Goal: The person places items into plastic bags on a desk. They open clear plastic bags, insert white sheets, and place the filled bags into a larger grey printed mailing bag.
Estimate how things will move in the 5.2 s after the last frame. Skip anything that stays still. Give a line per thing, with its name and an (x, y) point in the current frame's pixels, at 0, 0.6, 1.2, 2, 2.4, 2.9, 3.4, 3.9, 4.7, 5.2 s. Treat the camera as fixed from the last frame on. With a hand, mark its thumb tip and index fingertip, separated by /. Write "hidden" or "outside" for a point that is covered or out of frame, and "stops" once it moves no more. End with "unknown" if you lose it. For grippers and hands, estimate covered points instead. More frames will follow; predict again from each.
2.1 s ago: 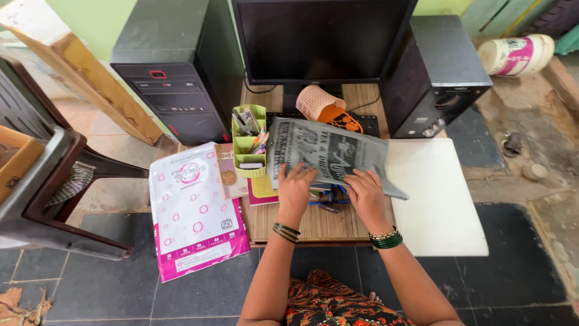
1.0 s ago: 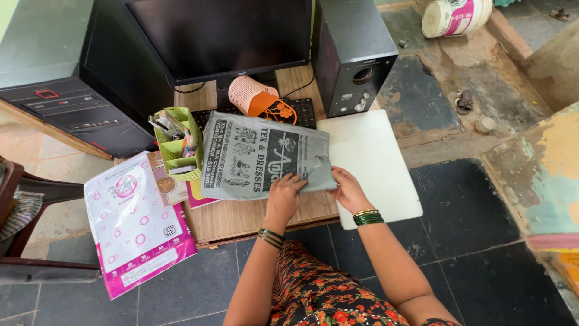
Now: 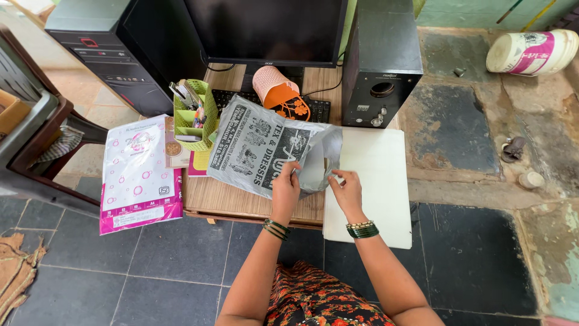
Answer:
grey printed plastic bag: (273, 149) (272, 148) (263, 144) (265, 144) (266, 146) (267, 150) (265, 151) (266, 156) (260, 162) (260, 162)
wide translucent plastic sheet: hidden hidden (326, 156) (387, 149) (370, 171) hidden hidden hidden hidden hidden
narrow translucent plastic sheet: hidden hidden hidden hidden hidden hidden (352, 159) (398, 176) hidden hidden
left hand: (293, 175)/(297, 168) (298, 180)/(303, 160) (287, 177)/(287, 157) (289, 175)/(287, 153) (294, 181)/(293, 159) (300, 187)/(302, 166) (295, 183)/(294, 162) (303, 191)/(307, 177) (340, 197)/(341, 183) (352, 199)/(336, 180)
right hand: (329, 178)/(334, 172) (309, 176)/(321, 172) (352, 153)/(357, 146) (410, 179)/(411, 175) (383, 183)/(393, 176) (308, 176)/(315, 176) (387, 156)/(388, 154) (416, 176)/(417, 171) (375, 193)/(399, 183) (359, 170)/(382, 157)

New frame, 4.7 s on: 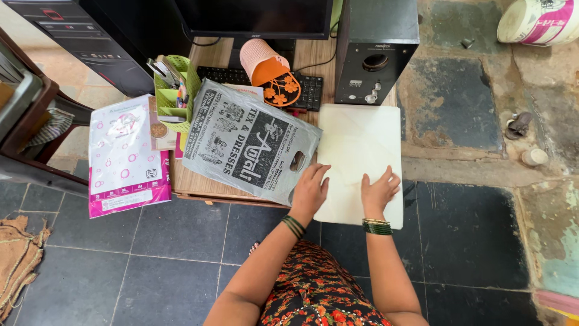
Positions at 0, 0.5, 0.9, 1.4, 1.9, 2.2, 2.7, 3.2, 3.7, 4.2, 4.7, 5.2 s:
wide translucent plastic sheet: hidden hidden hidden hidden hidden (370, 145) (366, 150) (366, 149) (364, 158) (363, 161) (360, 166) (360, 169)
left hand: (327, 180)/(328, 167) (341, 182)/(325, 163) (341, 186)/(329, 164) (341, 187)/(329, 165) (341, 186)/(329, 167) (341, 187)/(329, 168) (342, 188)/(329, 170) (341, 189)/(328, 168) (341, 192)/(330, 174) (342, 194)/(337, 180) (347, 194)/(324, 169) (339, 188)/(332, 174)
right hand: (366, 175)/(390, 165) (350, 152)/(373, 137) (351, 161)/(373, 148) (351, 162)/(375, 151) (352, 163)/(381, 152) (353, 162)/(381, 157) (351, 163)/(381, 154) (362, 163)/(381, 155) (369, 177)/(375, 176) (370, 176)/(378, 183) (372, 183)/(375, 181) (375, 186)/(375, 184)

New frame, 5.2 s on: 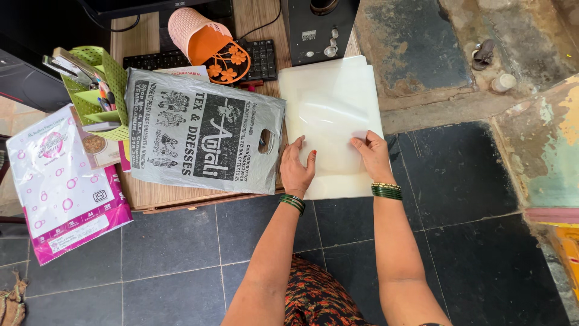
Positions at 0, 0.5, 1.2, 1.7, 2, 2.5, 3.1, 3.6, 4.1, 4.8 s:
wide translucent plastic sheet: (332, 125) (335, 132) (328, 117) (333, 108) (324, 112) (278, 147) (230, 175) (226, 203) (246, 172) (323, 131)
left hand: (313, 152)/(302, 138) (315, 156)/(310, 141) (308, 138)/(300, 131) (308, 123)/(303, 105) (290, 133)/(281, 113) (244, 171)/(238, 151) (188, 211)/(181, 184) (199, 232)/(166, 195) (230, 209)/(204, 179) (298, 153)/(292, 134)
right hand: (351, 140)/(351, 138) (354, 141)/(360, 126) (348, 139)/(347, 129) (363, 111)/(357, 97) (363, 109)/(359, 102) (321, 156)/(312, 154) (275, 174)/(271, 164) (279, 208)/(283, 189) (297, 181)/(308, 154) (364, 139)/(364, 125)

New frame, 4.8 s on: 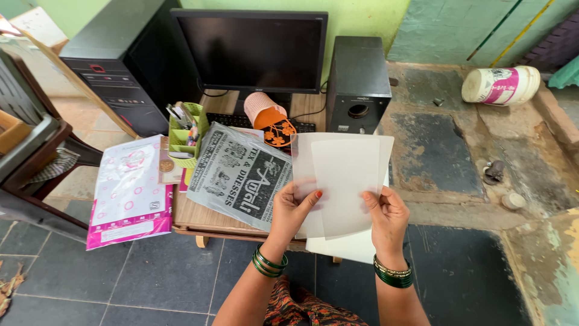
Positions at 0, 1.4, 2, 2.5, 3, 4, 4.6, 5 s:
wide translucent plastic sheet: (339, 184) (314, 181) (307, 183) (305, 181) (307, 176) (299, 173) (291, 179) (290, 171)
narrow translucent plastic sheet: hidden hidden (346, 195) (365, 182) (346, 159) (339, 158) (320, 162) (321, 159)
left hand: (320, 194)/(318, 181) (301, 189)/(297, 178) (296, 191)/(292, 181) (296, 190)/(291, 180) (300, 185)/(298, 173) (292, 183)/(289, 170) (298, 185)/(292, 172) (303, 188)/(288, 171)
right hand: (366, 195)/(368, 187) (344, 212)/(364, 208) (344, 211)/(359, 210) (374, 199)/(374, 196) (358, 193)/(355, 185) (355, 192)/(352, 184) (336, 193)/(335, 185) (334, 193)/(332, 185)

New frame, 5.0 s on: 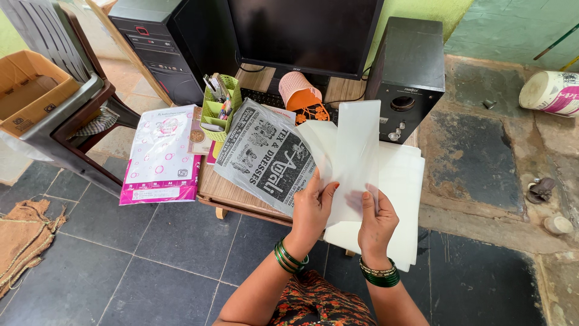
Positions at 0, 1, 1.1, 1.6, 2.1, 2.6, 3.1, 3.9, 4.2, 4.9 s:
wide translucent plastic sheet: (324, 165) (313, 161) (320, 152) (344, 162) (348, 187) (363, 190) (369, 179) (374, 185) (377, 189) (390, 194)
narrow translucent plastic sheet: (357, 156) (333, 169) (338, 161) (365, 204) (347, 194) (365, 198) (369, 184) (373, 189) (377, 192) (389, 199)
left hand: (335, 183)/(322, 164) (307, 178)/(300, 166) (315, 183)/(310, 171) (308, 189)/(297, 148) (284, 163)/(311, 170) (316, 173)/(324, 173) (336, 179)/(334, 166) (337, 190)/(337, 182) (339, 190)/(338, 184) (354, 196)/(353, 183)
right hand: (366, 194)/(365, 184) (344, 203)/(332, 192) (344, 200)/(336, 191) (375, 189)/(373, 180) (389, 198)/(386, 189) (406, 203)/(402, 194) (395, 196)/(398, 187) (391, 205)/(394, 200) (392, 206)/(394, 202) (381, 221)/(385, 218)

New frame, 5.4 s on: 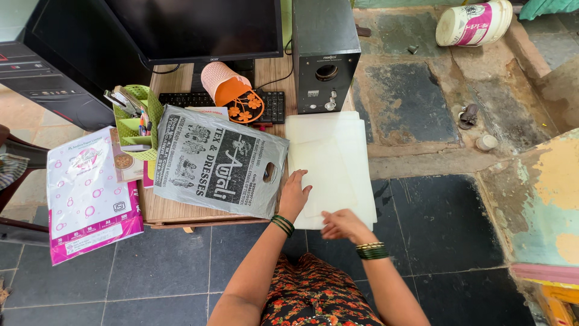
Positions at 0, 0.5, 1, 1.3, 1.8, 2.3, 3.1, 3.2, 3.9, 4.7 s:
left hand: (310, 187)/(305, 172) (310, 188)/(297, 167) (309, 190)/(300, 169) (309, 189)/(299, 169) (310, 190)/(301, 169) (332, 239)/(349, 194) (339, 229)/(348, 208) (340, 230)/(350, 207) (323, 217)/(323, 192) (268, 195)/(251, 174)
right hand: (327, 210)/(327, 221) (358, 172)/(367, 166) (356, 174)/(368, 162) (355, 172)/(366, 159) (365, 171)/(371, 166) (382, 214)/(384, 209) (383, 212)/(375, 208) (379, 212)/(374, 209) (363, 200)/(364, 196) (287, 177)/(289, 169)

